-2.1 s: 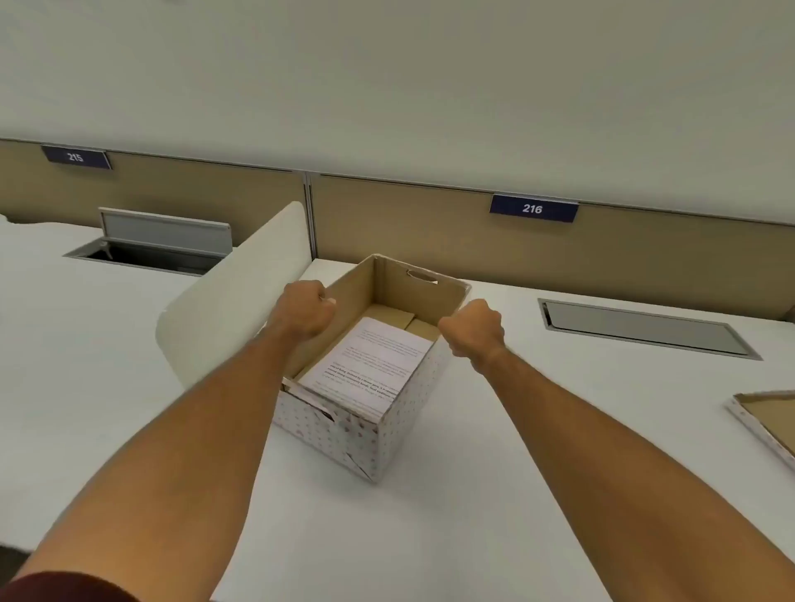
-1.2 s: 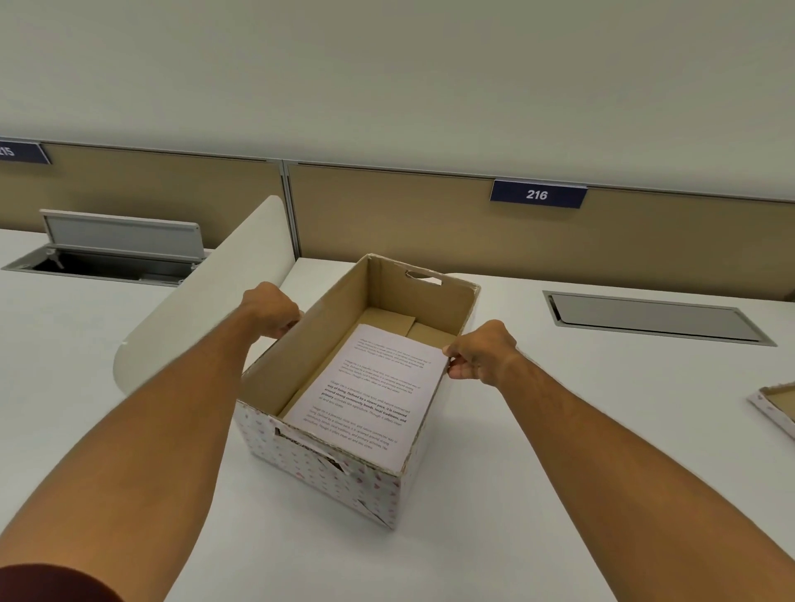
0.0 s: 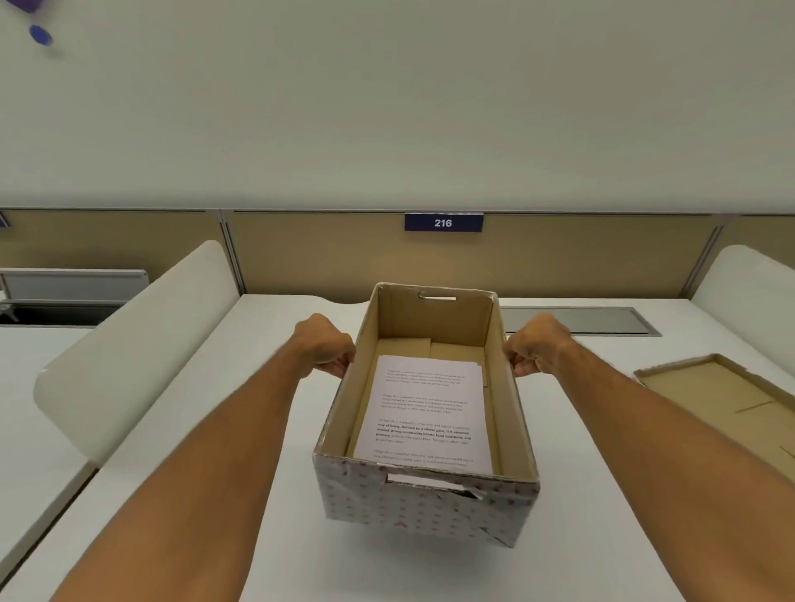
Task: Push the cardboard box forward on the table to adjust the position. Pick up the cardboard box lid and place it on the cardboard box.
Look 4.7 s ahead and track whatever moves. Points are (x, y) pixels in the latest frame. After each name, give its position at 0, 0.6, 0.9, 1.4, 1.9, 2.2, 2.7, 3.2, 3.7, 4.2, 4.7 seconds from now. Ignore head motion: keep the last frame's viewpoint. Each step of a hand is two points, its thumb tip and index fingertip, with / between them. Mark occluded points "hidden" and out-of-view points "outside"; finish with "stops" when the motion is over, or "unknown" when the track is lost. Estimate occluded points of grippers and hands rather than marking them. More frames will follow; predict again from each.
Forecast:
heart-patterned cardboard box: (429, 413) (528, 426) (533, 434) stops
heart-patterned cardboard box lid: (733, 407) (733, 407) (733, 407) (733, 407) (733, 407) (733, 407) (733, 407) (733, 407) (690, 404) (660, 361) (653, 365)
left hand: (354, 359)/(350, 359) (442, 380)/(439, 384) (447, 388)/(444, 392) (443, 383)/(434, 387) (585, 370)/(535, 322) (682, 404)/(633, 342) (731, 454)/(687, 397) (711, 464)/(663, 420) (718, 432)/(720, 434) (705, 394)/(713, 399) (686, 378)/(696, 381)
right hand: (512, 356)/(515, 356) (586, 362)/(592, 360) (589, 367)/(595, 367) (589, 365)/(596, 371) (628, 385)/(651, 345) (703, 422)/(734, 378) (763, 451)/(769, 424) (734, 458)/(738, 458) (789, 353)/(793, 358) outside outside

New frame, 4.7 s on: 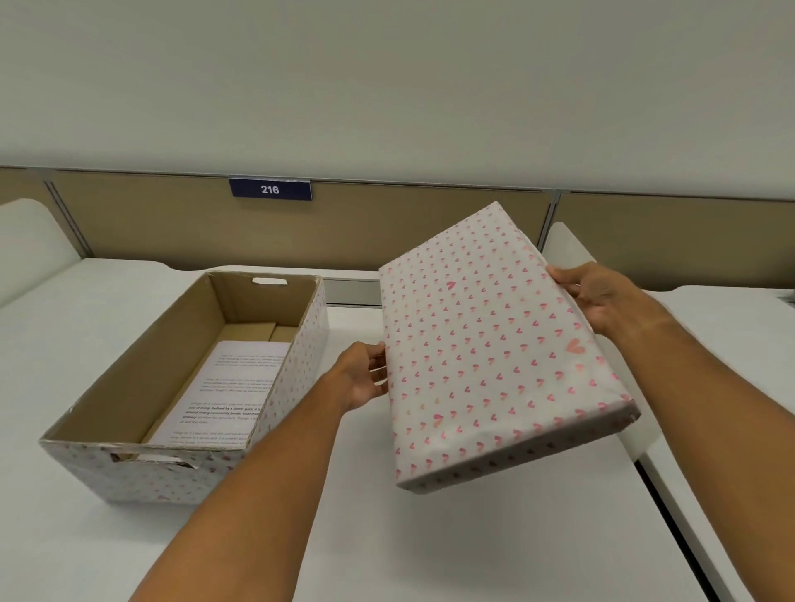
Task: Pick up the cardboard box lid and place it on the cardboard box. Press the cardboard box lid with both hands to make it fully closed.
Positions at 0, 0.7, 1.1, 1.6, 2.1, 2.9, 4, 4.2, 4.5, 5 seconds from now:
heart-patterned cardboard box: (199, 387) (199, 387) (199, 387) (199, 387) (199, 387) (199, 387) (199, 387) (199, 405) stops
heart-patterned cardboard box lid: (491, 341) (376, 319) (271, 332) (237, 347) (237, 354) (234, 360) stops
left hand: (383, 347)/(396, 350) (277, 294)/(276, 298) (166, 290)/(171, 299) (138, 307)/(138, 317) (145, 321)/(142, 328) (151, 331)/(143, 336) (122, 354)/(126, 352) (137, 337)/(136, 338) (148, 332)/(143, 335) (147, 332)/(144, 334)
right hand: (540, 273)/(537, 276) (453, 275)/(458, 284) (347, 296)/(360, 303) (290, 315)/(307, 324) (288, 322)/(303, 329) (289, 327)/(300, 335) (274, 352)/(292, 354) (278, 334)/(295, 339) (280, 337)/(293, 341) (284, 337)/(291, 339)

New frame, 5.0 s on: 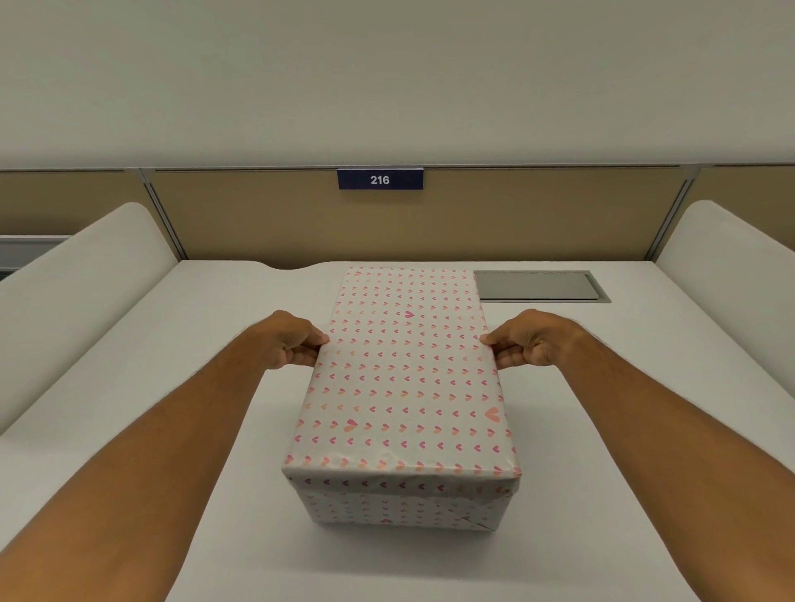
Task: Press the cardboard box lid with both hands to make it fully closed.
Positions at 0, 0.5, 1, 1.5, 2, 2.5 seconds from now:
heart-patterned cardboard box: (404, 420) (382, 405) (262, 375) (159, 330) (156, 309) (155, 305)
heart-patterned cardboard box lid: (405, 366) (378, 350) (262, 325) (167, 290) (164, 276) (162, 272)
left hand: (329, 344)/(323, 345) (289, 333)/(286, 334) (181, 312)/(181, 313) (101, 269)/(103, 273) (107, 258)/(109, 261) (107, 255)/(109, 257)
right hand: (479, 345)/(484, 346) (447, 319)/(453, 322) (329, 294)/(338, 295) (227, 268)/(236, 270) (215, 256)/(225, 259) (211, 253)/(221, 255)

